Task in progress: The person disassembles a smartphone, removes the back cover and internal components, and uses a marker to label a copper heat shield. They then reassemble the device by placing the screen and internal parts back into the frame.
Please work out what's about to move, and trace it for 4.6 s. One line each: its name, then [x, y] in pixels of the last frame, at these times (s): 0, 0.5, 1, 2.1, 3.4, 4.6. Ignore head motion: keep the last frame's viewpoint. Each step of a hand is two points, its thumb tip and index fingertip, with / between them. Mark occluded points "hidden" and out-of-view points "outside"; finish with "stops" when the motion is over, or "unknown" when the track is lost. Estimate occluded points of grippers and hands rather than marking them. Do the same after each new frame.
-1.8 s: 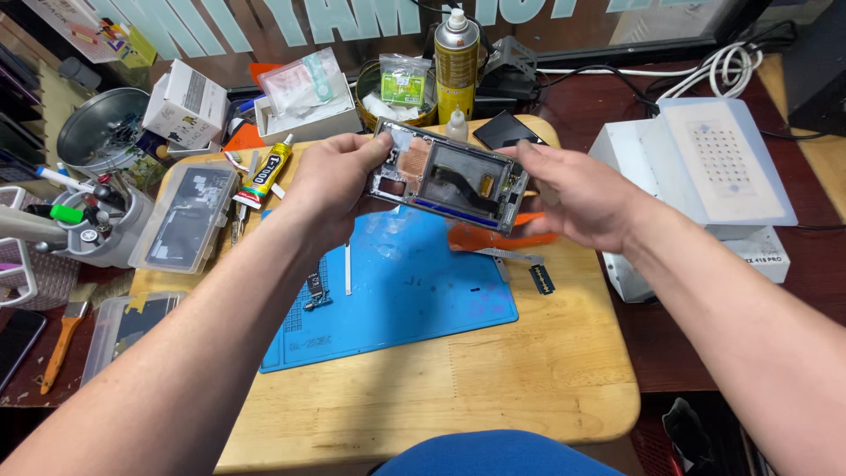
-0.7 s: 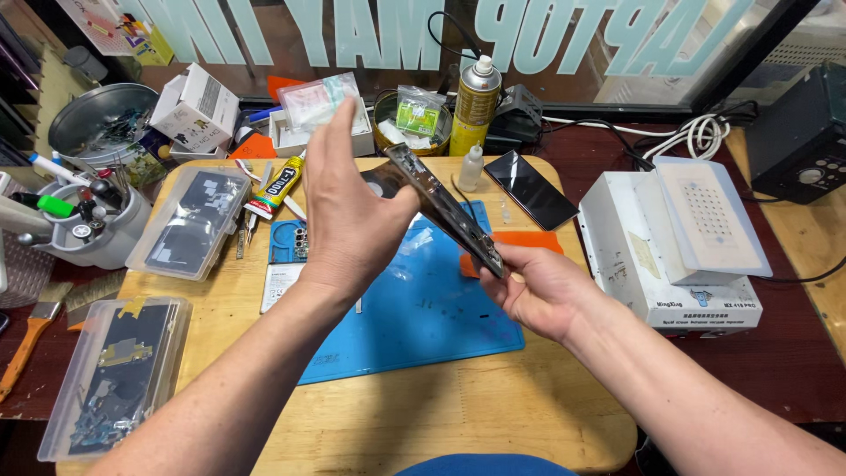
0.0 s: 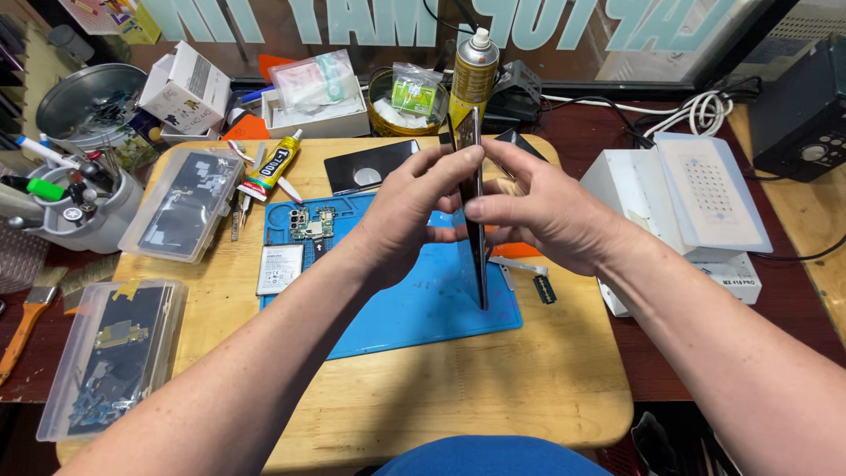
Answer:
silver smartphone frame: [476, 209] [492, 193] [494, 195] [498, 191] [482, 197] [413, 244]
copper-backed phone screen: [467, 212] [473, 187] [470, 195] [474, 193] [464, 201] [412, 260]
left hand: [473, 147]/[483, 157] [492, 227]/[491, 191] [492, 232]/[500, 201] [492, 223]/[497, 202] [492, 248]/[494, 206] [431, 274]/[411, 242]
right hand: [472, 206]/[459, 144] [488, 187]/[479, 138] [492, 190]/[472, 158] [498, 184]/[474, 168] [481, 190]/[459, 178] [461, 273]/[456, 263]

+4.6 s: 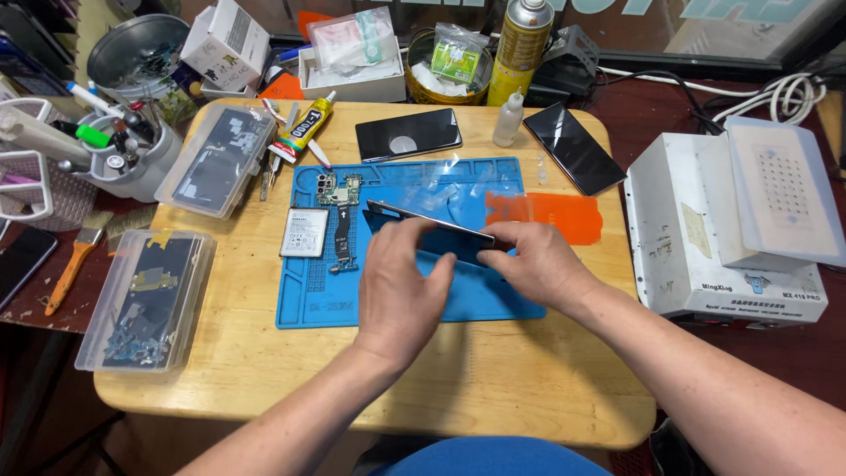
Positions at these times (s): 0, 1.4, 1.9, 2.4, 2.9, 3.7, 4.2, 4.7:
left hand: [452, 257]/[435, 221] [514, 255]/[470, 223] [505, 249]/[475, 229] [505, 266]/[475, 223] [495, 261]/[470, 236] [498, 266]/[467, 238] [493, 269]/[469, 234] [493, 260]/[468, 233]
right hand: [484, 259]/[480, 248] [503, 170]/[495, 162] [516, 236]/[511, 229] [513, 241]/[517, 242] [505, 249]/[512, 248] [508, 252]/[512, 252] [505, 260]/[516, 265] [506, 250]/[514, 257]

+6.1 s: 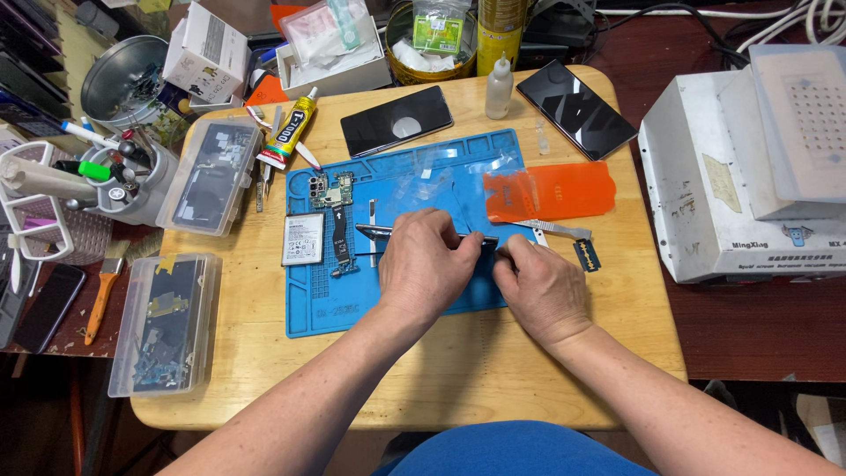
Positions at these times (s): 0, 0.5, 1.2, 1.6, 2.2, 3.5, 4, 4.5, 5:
silver smartphone frame: [427, 237] [424, 239] [423, 236] [454, 234] [438, 255] [442, 232] [434, 231] [426, 236] [420, 238]
copper-backed phone screen: [426, 251] [425, 252] [423, 243] [468, 238] [477, 255] [501, 233] [529, 225] [548, 220] [558, 217]
left hand: [477, 239]/[450, 256] [475, 240]/[447, 257] [465, 243]/[450, 248] [473, 254]/[483, 226] [477, 258]/[472, 184] [479, 203]/[487, 192] [466, 189]/[481, 202] [457, 187]/[476, 208] [455, 190]/[471, 215]
right hand: [499, 259]/[508, 259] [499, 257]/[506, 253] [512, 255]/[513, 252] [499, 199]/[509, 169] [495, 182]/[483, 148] [482, 178]/[463, 151] [491, 169]/[473, 166] [497, 170]/[492, 188] [501, 173]/[492, 185]

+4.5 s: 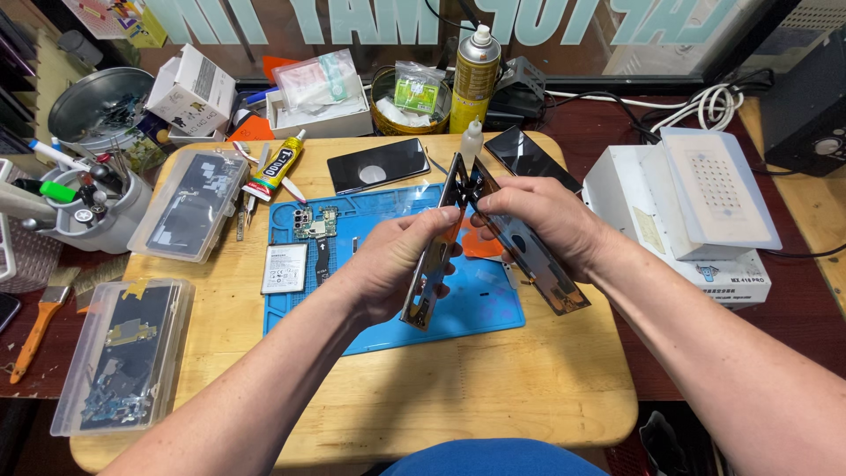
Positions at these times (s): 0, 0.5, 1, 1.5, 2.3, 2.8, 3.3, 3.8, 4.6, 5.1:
silver smartphone frame: [436, 243] [430, 246] [419, 249] [406, 286] [417, 326] stops
copper-backed phone screen: [526, 243] [533, 242] [546, 242] [556, 267] [525, 269] [514, 253] [516, 259] [493, 217] [520, 238] [522, 231]
left hand: [452, 211]/[463, 234] [449, 215]/[458, 241] [434, 210]/[443, 234] [437, 289]/[404, 246] [452, 220]/[469, 207] [451, 226]/[445, 214] [463, 227]/[473, 221] [432, 241]/[434, 234] [497, 269]/[495, 252] [504, 268]/[499, 248]
right hand: [484, 200]/[477, 217] [486, 203]/[476, 215] [502, 206]/[489, 225] [563, 211]/[510, 223] [523, 246]/[500, 218] [533, 227]/[514, 192] [509, 225]/[496, 198] [582, 167]/[577, 157] [555, 218]/[577, 184] [579, 198]/[570, 184]

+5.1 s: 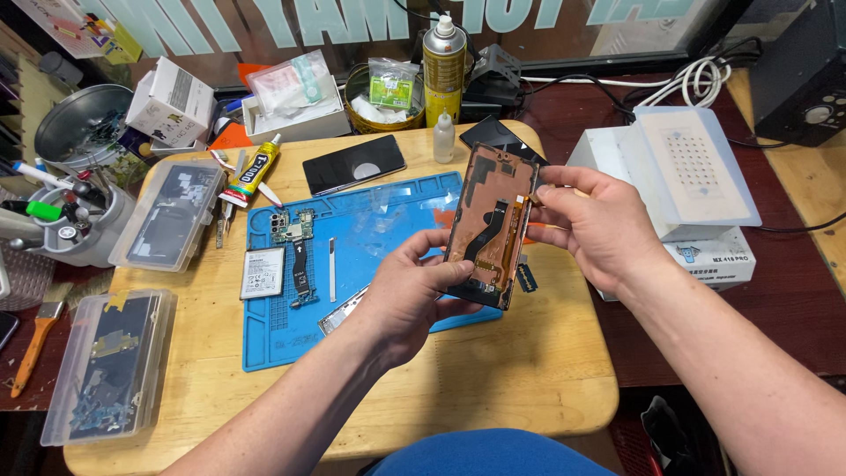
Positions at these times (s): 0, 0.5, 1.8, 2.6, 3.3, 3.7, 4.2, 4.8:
copper-backed phone screen: [489, 226] [480, 218] [449, 213] [447, 211] [463, 225] [471, 254] [447, 259] [384, 262]
left hand: [469, 264]/[466, 244] [462, 274]/[461, 235] [426, 245]/[438, 236] [423, 246]/[432, 240] [436, 261]/[439, 245] [450, 266]/[457, 256] [424, 272]/[429, 263] [358, 274]/[369, 262]
right hand: [544, 190]/[539, 176] [520, 207]/[518, 205] [497, 254]/[488, 238] [497, 241]/[492, 245] [495, 242]/[483, 232] [502, 263]/[492, 259] [482, 258]/[478, 270] [404, 245]/[395, 263]

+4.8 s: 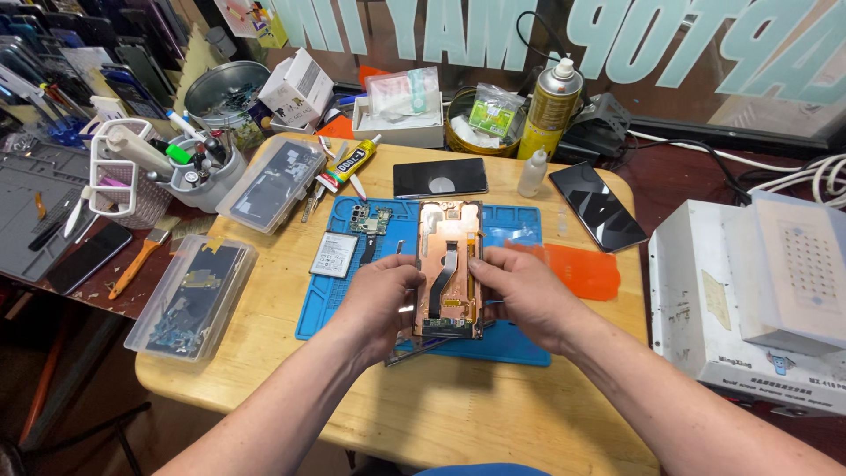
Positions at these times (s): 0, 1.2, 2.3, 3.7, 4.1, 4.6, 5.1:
copper-backed phone screen: [449, 270] [349, 244] [531, 289] [488, 228] [497, 278] [470, 251] [478, 259]
black-capped marker pen: hidden [134, 103] [626, 278] [587, 273] [588, 271] [584, 281] [560, 268]
orange plastic sheet: [571, 271] [571, 271] [571, 271] [571, 242] [566, 223] stops
flat metal pry tool: hidden [574, 314] [574, 314] [546, 271] [542, 263] [539, 271] [424, 225]
left hand: [423, 274]/[434, 265] [129, 109]/[127, 98] [555, 290]/[514, 263] [467, 264]/[476, 191] [485, 313]/[491, 231] [455, 284]/[468, 213] [449, 222]/[467, 238]
right hand: [474, 259]/[459, 274] [373, 247]/[365, 255] [616, 275]/[621, 270] [565, 287]/[578, 290] [558, 285]/[571, 292] [552, 293]/[565, 298] [574, 216]/[543, 243]

